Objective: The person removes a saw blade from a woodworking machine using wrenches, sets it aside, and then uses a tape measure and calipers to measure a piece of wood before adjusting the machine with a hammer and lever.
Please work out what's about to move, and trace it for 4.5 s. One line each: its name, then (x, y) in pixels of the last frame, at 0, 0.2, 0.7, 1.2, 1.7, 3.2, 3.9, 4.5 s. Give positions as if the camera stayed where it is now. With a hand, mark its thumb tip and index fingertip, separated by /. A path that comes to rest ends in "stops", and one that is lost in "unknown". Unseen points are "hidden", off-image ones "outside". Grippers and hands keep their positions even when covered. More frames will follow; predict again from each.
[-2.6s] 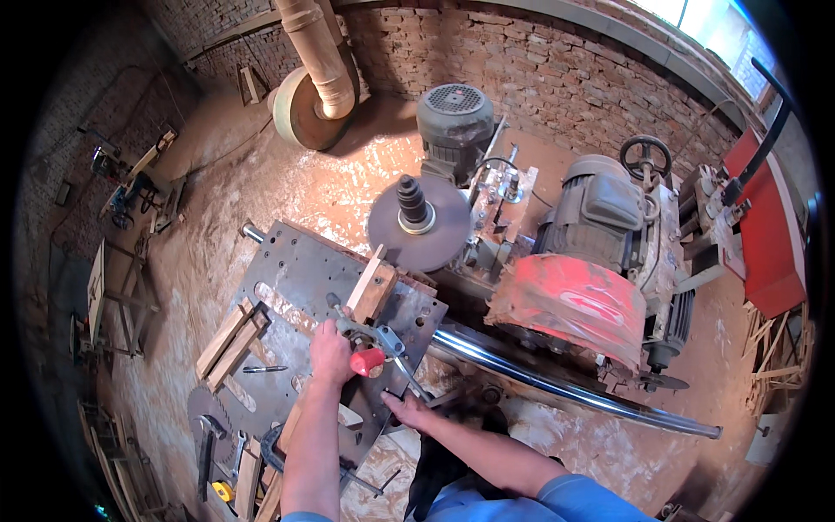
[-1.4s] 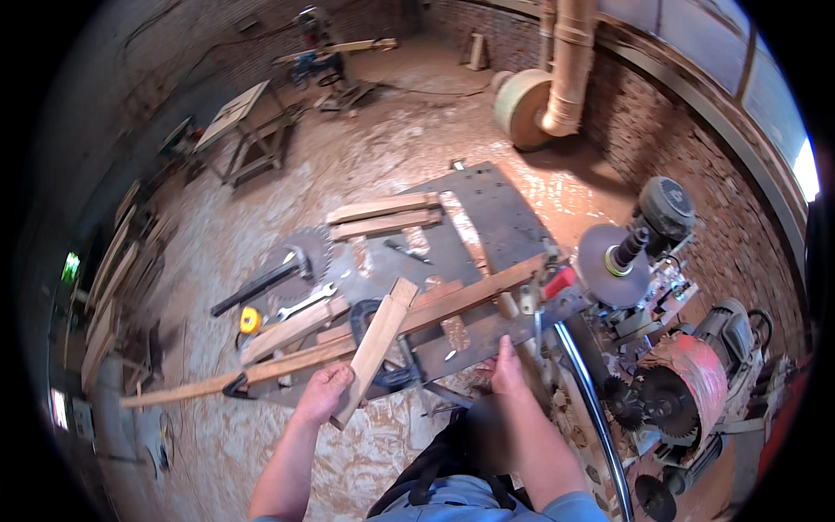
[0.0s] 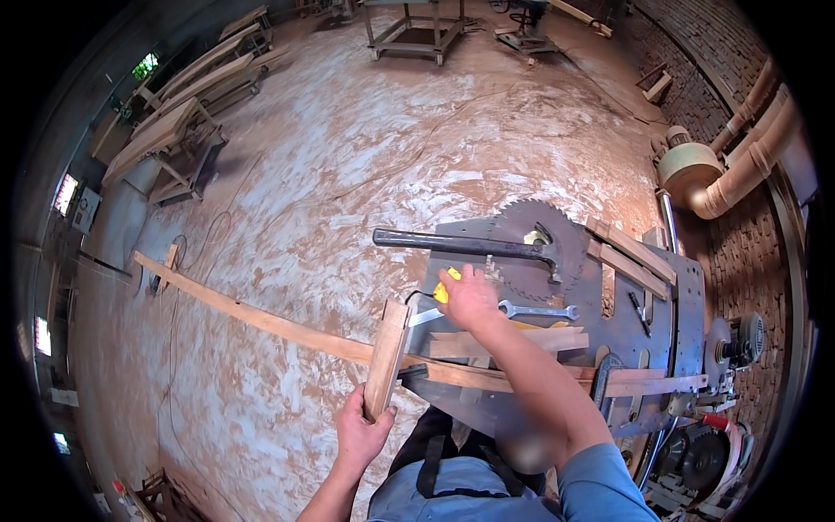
short wooden piece with tenon: (385, 359) (383, 357) (450, 351) (482, 378) (508, 406) (479, 400) stops
yellow tape measure: (446, 286) (453, 283) (506, 469) (515, 473) (515, 441) (561, 427) stops
left hand: (392, 408)/(372, 385) (386, 405)/(365, 379) (449, 401)/(439, 372) (476, 425)/(473, 404) (496, 454)/(494, 426) (454, 442)/(443, 415) (459, 441)/(450, 416) (458, 440)/(451, 415)
right hand: (444, 308)/(446, 276) (449, 298)/(457, 268) (510, 458)/(498, 450) (509, 484)/(509, 445) (501, 458)/(505, 410) (553, 381)/(541, 377) stops

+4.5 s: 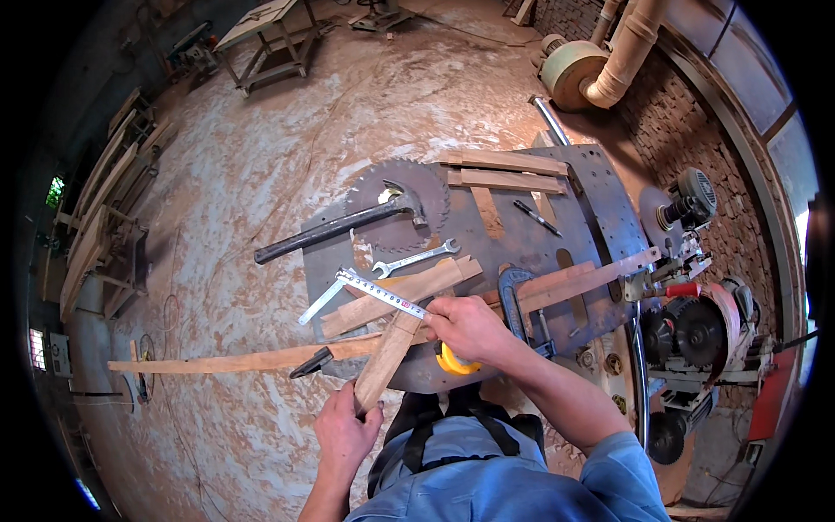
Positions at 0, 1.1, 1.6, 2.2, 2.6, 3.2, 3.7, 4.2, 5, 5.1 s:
short wooden piece with tenon: (386, 361) (375, 356) (316, 363) (306, 356) (303, 360) (303, 365) (326, 356) (367, 355) (414, 335) (416, 339)
yellow tape measure: (457, 360) (448, 351) (344, 277) stops
black claw hammer: (342, 224) (342, 224) (342, 224) (341, 233) (340, 230) (333, 247) (469, 279) (607, 311) (642, 335) (642, 330)
left hand: (376, 407)/(358, 385) (365, 405)/(344, 385) (324, 405)/(302, 390) (309, 393)/(290, 378) (306, 398)/(290, 385) (317, 404)/(305, 386) (336, 401)/(327, 377) (375, 395)/(370, 374) (419, 380)/(407, 358) (420, 382)/(408, 360)
right hand: (430, 318)/(430, 318) (421, 303)/(423, 307) (327, 246)/(342, 243) (332, 218)/(337, 227) (327, 219)/(334, 228) (340, 212)/(345, 223) (466, 266)/(467, 255) (599, 329)/(601, 314) (640, 300)/(635, 315) (639, 296)/(634, 312)

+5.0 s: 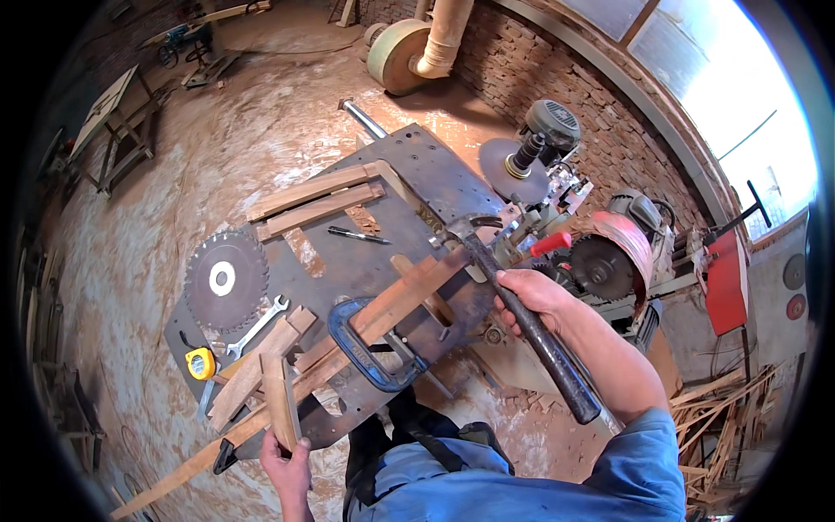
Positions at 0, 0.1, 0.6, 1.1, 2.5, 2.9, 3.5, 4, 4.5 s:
short wooden piece with tenon: (279, 402) (283, 405) (280, 407) (279, 411) (183, 475) (189, 418) (374, 340) (465, 348) (443, 323)
black claw hammer: (519, 311) (520, 303) (520, 300) (523, 301) (210, 309) (206, 322) stops
black T-handle socket wrench: (737, 219) (737, 219) (737, 219) (737, 219) (737, 219) (737, 219) (737, 219) (742, 198) (745, 179)
left hand: (303, 442)/(285, 424) (305, 444)/(286, 426) (304, 445)/(285, 427) (301, 447)/(283, 432) (200, 487)/(201, 480) (217, 457)/(210, 447) (387, 386)/(365, 365) (479, 383)/(463, 363) (456, 355)/(448, 339)
right hand: (499, 274)/(501, 292) (499, 269)/(501, 288) (501, 268)/(502, 287) (502, 267)/(503, 285) (204, 303)/(203, 311) (194, 325)/(197, 332) (758, 214)/(770, 205) unknown

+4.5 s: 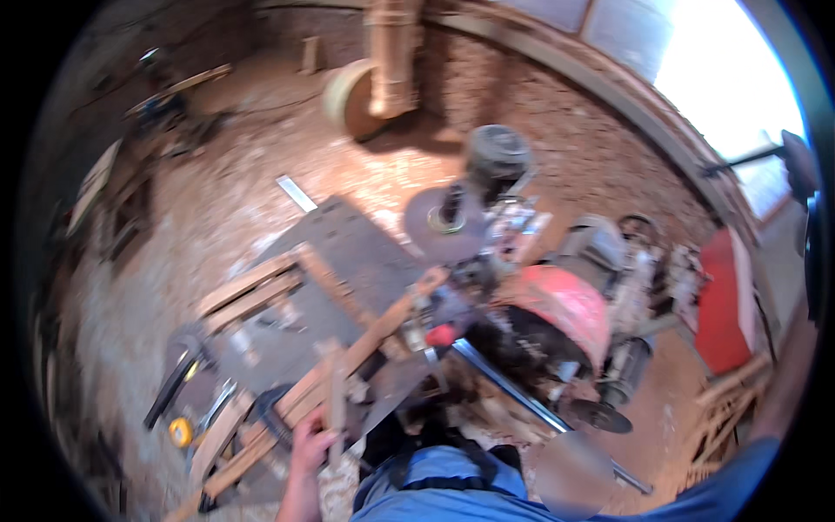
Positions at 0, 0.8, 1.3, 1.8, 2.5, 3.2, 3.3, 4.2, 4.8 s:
short wooden piece with tenon: (334, 398) (320, 391) (323, 383) (319, 380) (325, 350) (334, 351) (336, 350) (442, 288) (440, 290)
black T-handle socket wrench: (754, 157) (587, 201) (572, 195) (566, 198) (570, 199) (561, 194) stops
metal sliding machine table: (298, 337) (298, 337) (298, 337) (298, 337) (298, 337) (298, 337) (298, 337) (298, 337) (330, 337)
left hand: (341, 432)/(346, 412) (325, 432)/(325, 418) (325, 413)/(323, 400) (323, 410)/(320, 400) (330, 386)/(317, 375) (339, 384)/(320, 384) (340, 385)/(320, 384) (429, 312)/(422, 297) (416, 345)/(418, 305)
right hand: (782, 135)/(779, 148) (606, 172)/(615, 186) (587, 167)/(597, 163) (568, 164)/(582, 155) (575, 172)/(590, 169) (565, 172)/(580, 166) (566, 171)/(580, 164) (571, 167)/(584, 159) (570, 163)/(570, 158)

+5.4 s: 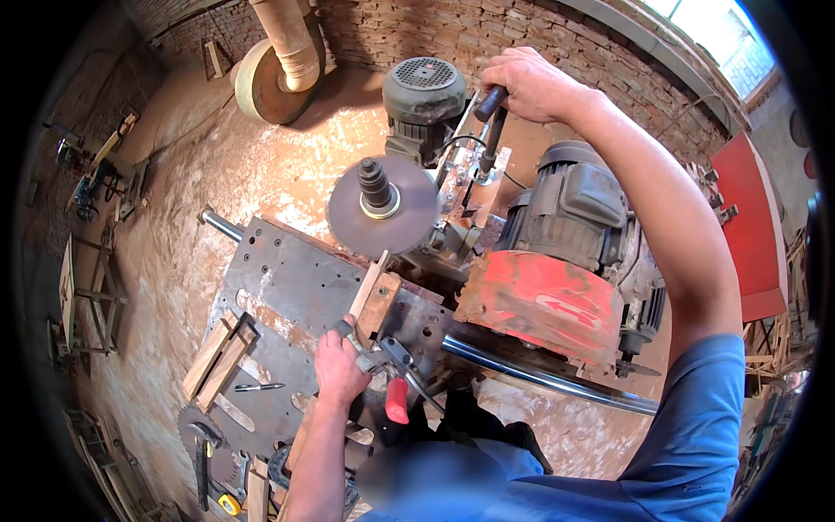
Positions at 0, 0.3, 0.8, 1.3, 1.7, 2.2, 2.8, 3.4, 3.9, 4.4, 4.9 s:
short wooden piece with tenon: (365, 290) (349, 282) (311, 266) (279, 252) (257, 263) (269, 293) (269, 295) (274, 301) (298, 318) (354, 333) (386, 293)
metal sliding machine table: (303, 359) (289, 347) (257, 325) (241, 324) stops
left hand: (365, 360)/(346, 319) (348, 350)/(329, 307) (309, 330)/(292, 288) (278, 296)/(267, 279) (262, 307)/(260, 292) (269, 335)/(264, 324) (273, 338)/(265, 332) (281, 346)/(271, 339) (309, 363)/(295, 359) (351, 383)/(335, 373) (371, 342)/(364, 335)
right hand: (504, 96)/(496, 91) (508, 97)/(501, 90) (512, 98)/(504, 93) (516, 101)/(511, 97) (522, 104)/(519, 102) (524, 104)/(518, 101) (503, 66)/(531, 91) (530, 106)/(532, 100) (532, 89)/(520, 80) (515, 86)/(508, 51) (517, 87)/(507, 53)

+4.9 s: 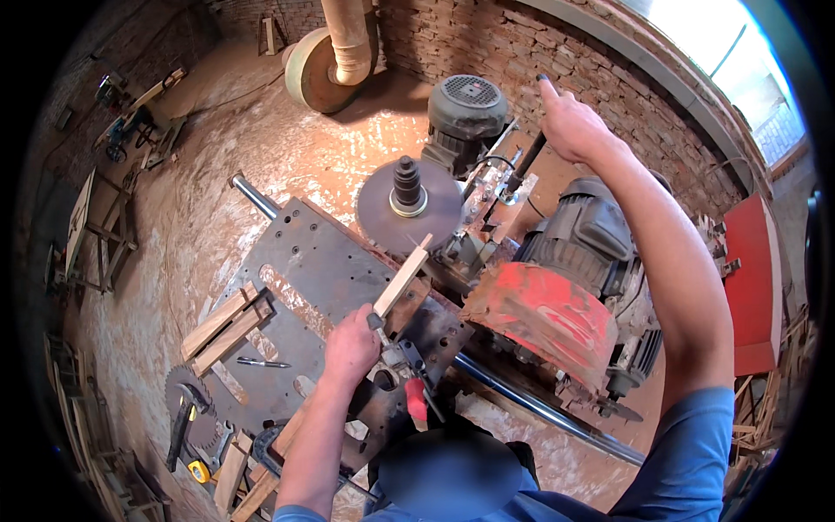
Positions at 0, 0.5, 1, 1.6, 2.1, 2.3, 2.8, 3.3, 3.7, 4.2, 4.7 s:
short wooden piece with tenon: (398, 283) (391, 285) (388, 292) (378, 283) (351, 262) (336, 253) (301, 231) (294, 237) (296, 249) (355, 291) (384, 283)
metal sliding machine table: (311, 346) (310, 343) (311, 341) (308, 333) (287, 313) (275, 303) (256, 290) stops
left hand: (374, 326)/(368, 319) (367, 333)/(363, 319) (365, 340)/(357, 326) (361, 351)/(353, 308) (332, 328)/(327, 285) (318, 316)/(313, 275) (292, 274)/(282, 254) (282, 273)/(280, 277) (286, 292)/(282, 286) (338, 332)/(326, 328) (362, 326)/(350, 323)

